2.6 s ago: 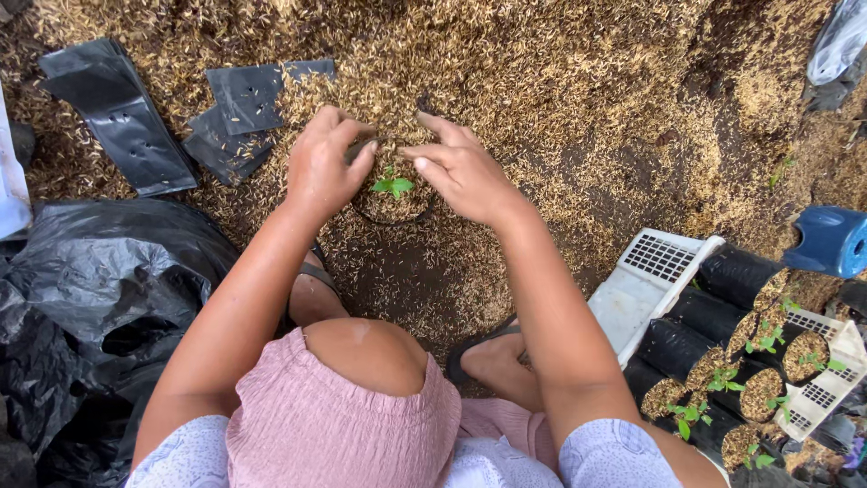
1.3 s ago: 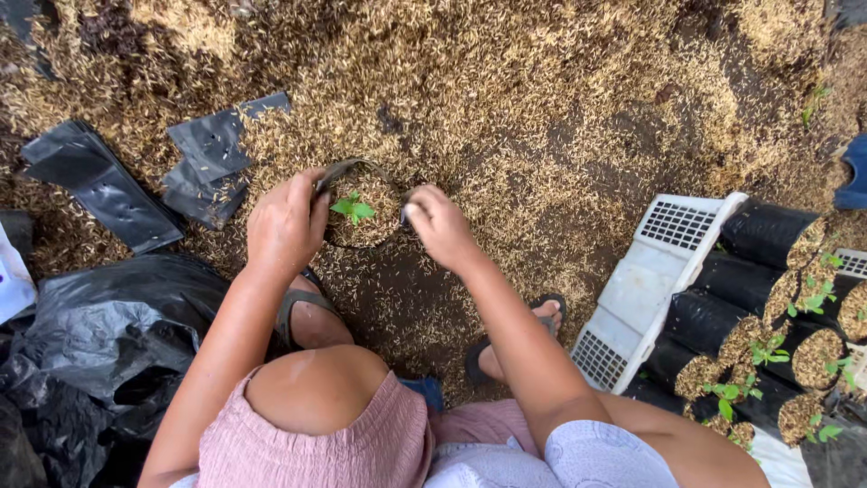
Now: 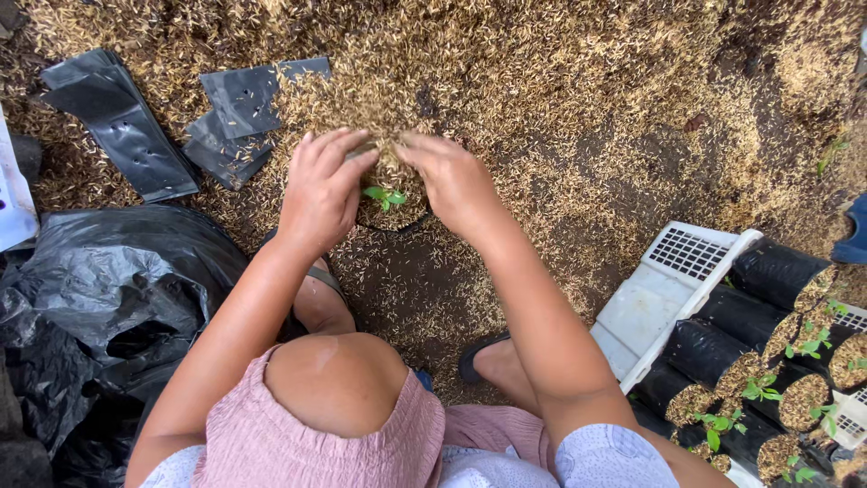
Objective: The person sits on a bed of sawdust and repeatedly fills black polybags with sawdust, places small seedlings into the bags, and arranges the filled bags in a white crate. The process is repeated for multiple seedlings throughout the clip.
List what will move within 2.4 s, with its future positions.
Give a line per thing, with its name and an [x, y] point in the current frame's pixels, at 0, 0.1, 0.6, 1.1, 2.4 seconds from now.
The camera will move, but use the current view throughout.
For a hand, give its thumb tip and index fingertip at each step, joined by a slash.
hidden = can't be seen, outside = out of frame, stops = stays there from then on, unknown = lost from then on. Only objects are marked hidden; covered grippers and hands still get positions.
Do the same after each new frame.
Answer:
left hand: [351, 177]/[369, 154] [348, 191]/[362, 169] [358, 194]/[337, 152] [362, 165]/[349, 149] [360, 159]/[349, 126]
right hand: [416, 172]/[394, 152] [427, 185]/[410, 169] [422, 196]/[419, 185] [416, 167]/[413, 158] [405, 175]/[421, 141]

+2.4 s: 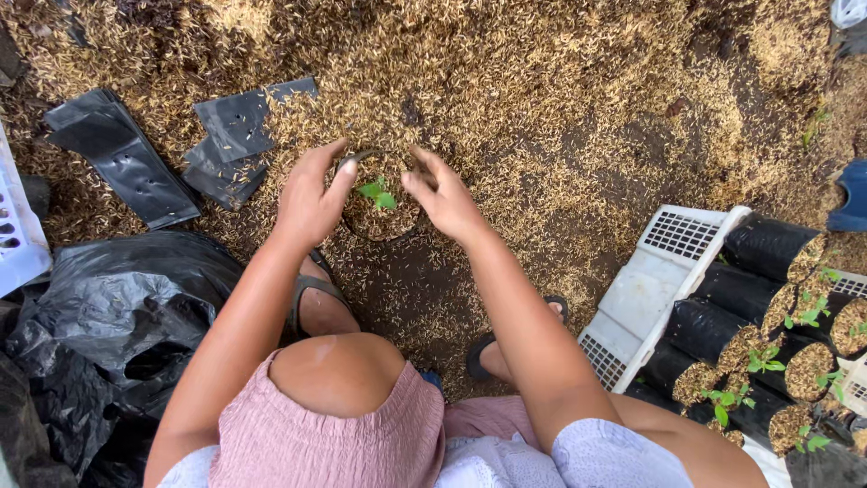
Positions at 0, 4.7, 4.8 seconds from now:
filled black polybag with seedling: [379, 198] [846, 268] [846, 268]
left hand: [351, 171]/[338, 140] [772, 296]/outside [772, 296]/outside
right hand: [395, 182]/[408, 149] [798, 318]/[786, 234] [854, 328]/[808, 231]

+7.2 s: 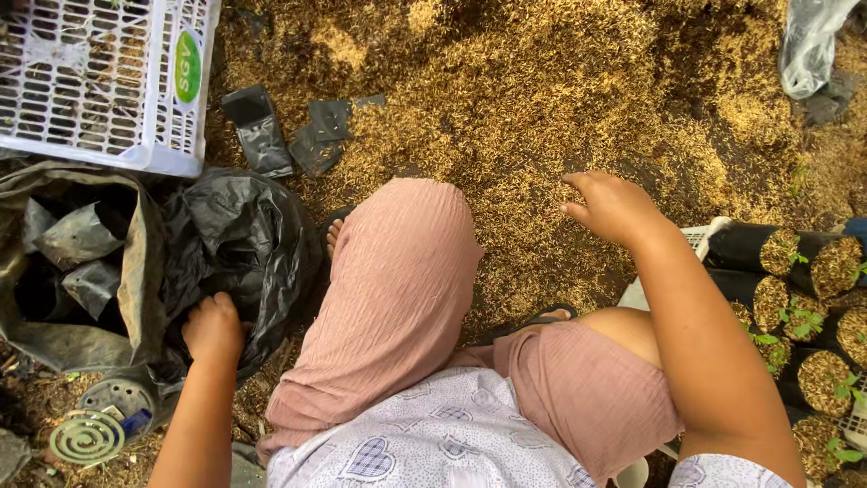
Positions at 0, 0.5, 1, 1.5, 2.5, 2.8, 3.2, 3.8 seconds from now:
black polybag without seedling: hidden hidden [477, 89] [614, 96] [621, 117] [608, 154] [632, 152] [639, 149]
left hand: [251, 320]/[225, 304] [193, 262]/[179, 262] [493, 81]/[474, 72] [577, 113]/[594, 61] [631, 182]/[667, 150] [587, 138]/[622, 67] [569, 123]/[575, 109] [555, 100]/[553, 86]
right hand: [564, 209]/[568, 178] [548, 212]/[548, 176] [513, 189]/[542, 127] [637, 93]/[641, 90] [549, 205]/[550, 172] [615, 159]/[595, 148] [657, 153]/[627, 142] [740, 188]/[704, 164]

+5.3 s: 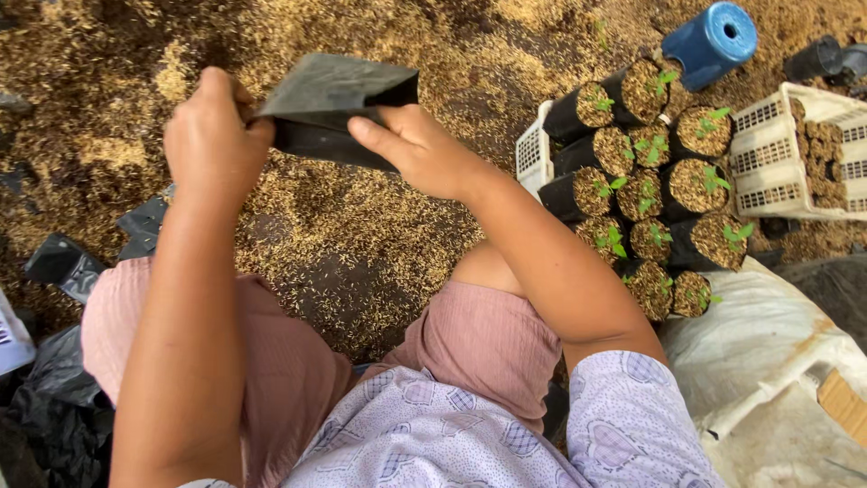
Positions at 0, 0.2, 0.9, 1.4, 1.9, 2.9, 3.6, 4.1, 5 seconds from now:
black polybag without seedling: [332, 111] [333, 113] [314, 57] [131, 120] [141, 191] [221, 176] [224, 174] [222, 179] [218, 178]
left hand: [261, 125]/[238, 104] [267, 113]/[253, 100] [307, 120]/[256, 30] [65, 120]/[45, 106] [103, 180]/[87, 175] [196, 185]/[192, 178] [218, 187]/[198, 165] [197, 199]/[195, 167] [195, 197]/[190, 170]
right hand: [360, 127]/[349, 132] [406, 113]/[373, 111] [291, 63]/[285, 61] [241, 203]/[222, 193] [256, 200]/[230, 181] [301, 181]/[298, 132] [280, 162]/[277, 121] [252, 144]/[248, 89] [306, 144]/[316, 121]

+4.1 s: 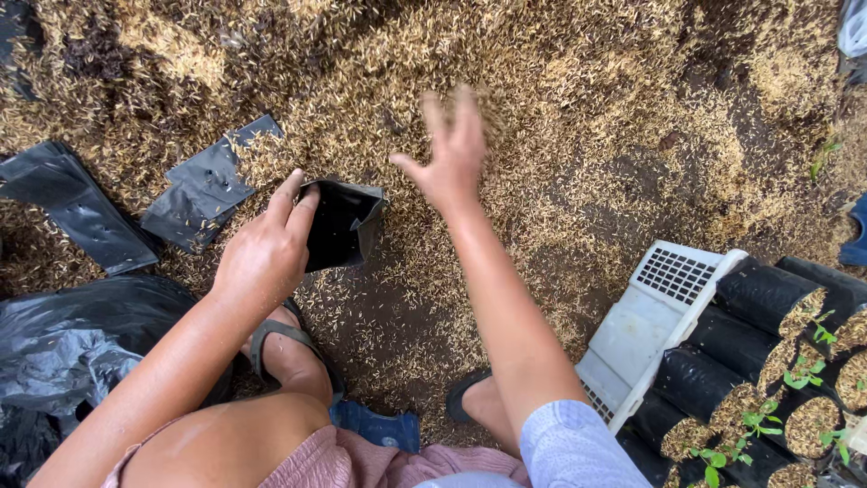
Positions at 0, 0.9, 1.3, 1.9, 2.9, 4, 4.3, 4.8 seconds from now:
left hand: [292, 240]/[307, 190] [292, 243]/[301, 199] [317, 259]/[320, 219] [345, 282]/[334, 241] [297, 227]/[309, 182] [320, 280]/[328, 260] [316, 275]/[317, 259] [304, 227]/[311, 189]
right hand: [388, 156]/[429, 87] [453, 177]/[478, 145] [369, 220]/[365, 197] [459, 286]/[527, 281] [445, 178]/[456, 153] [401, 111]/[405, 112] [354, 90]/[340, 31] [447, 206]/[467, 167]

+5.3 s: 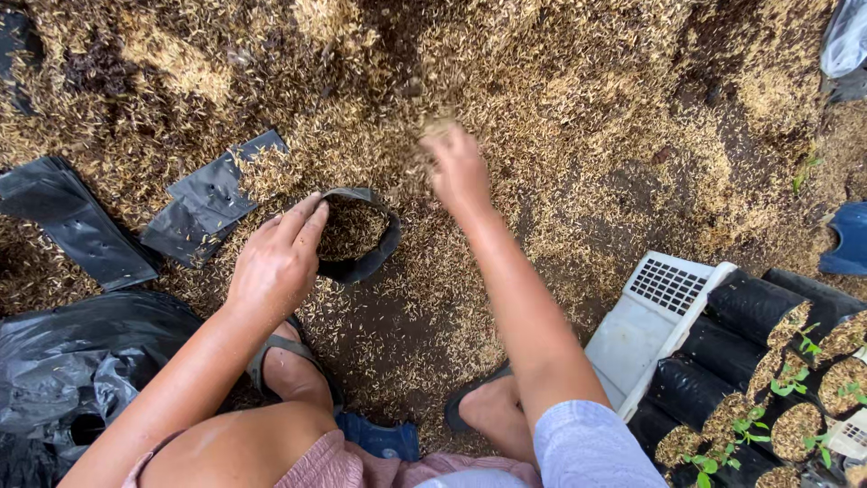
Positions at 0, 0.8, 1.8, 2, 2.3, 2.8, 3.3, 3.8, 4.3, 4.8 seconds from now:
black polybag without seedling: [356, 235] [355, 238] [353, 241] [355, 239] [351, 240] [330, 234] [347, 233] [360, 243] [357, 242] [352, 257]
left hand: [306, 244]/[322, 200] [304, 254]/[320, 208] [305, 254]/[316, 213] [308, 248]/[318, 206] [304, 242]/[318, 200] [292, 241]/[305, 196] [316, 218]/[321, 208] [341, 299]/[335, 290] [312, 250]/[322, 211] [309, 277]/[315, 229]
right hand: [423, 160]/[419, 136] [453, 198]/[451, 187] [406, 106]/[427, 70] [414, 213]/[430, 153] [441, 200]/[457, 166] [331, 231]/[335, 203] [354, 291]/[358, 275] [411, 197]/[410, 162] [442, 233]/[452, 212] [378, 239]/[381, 220]

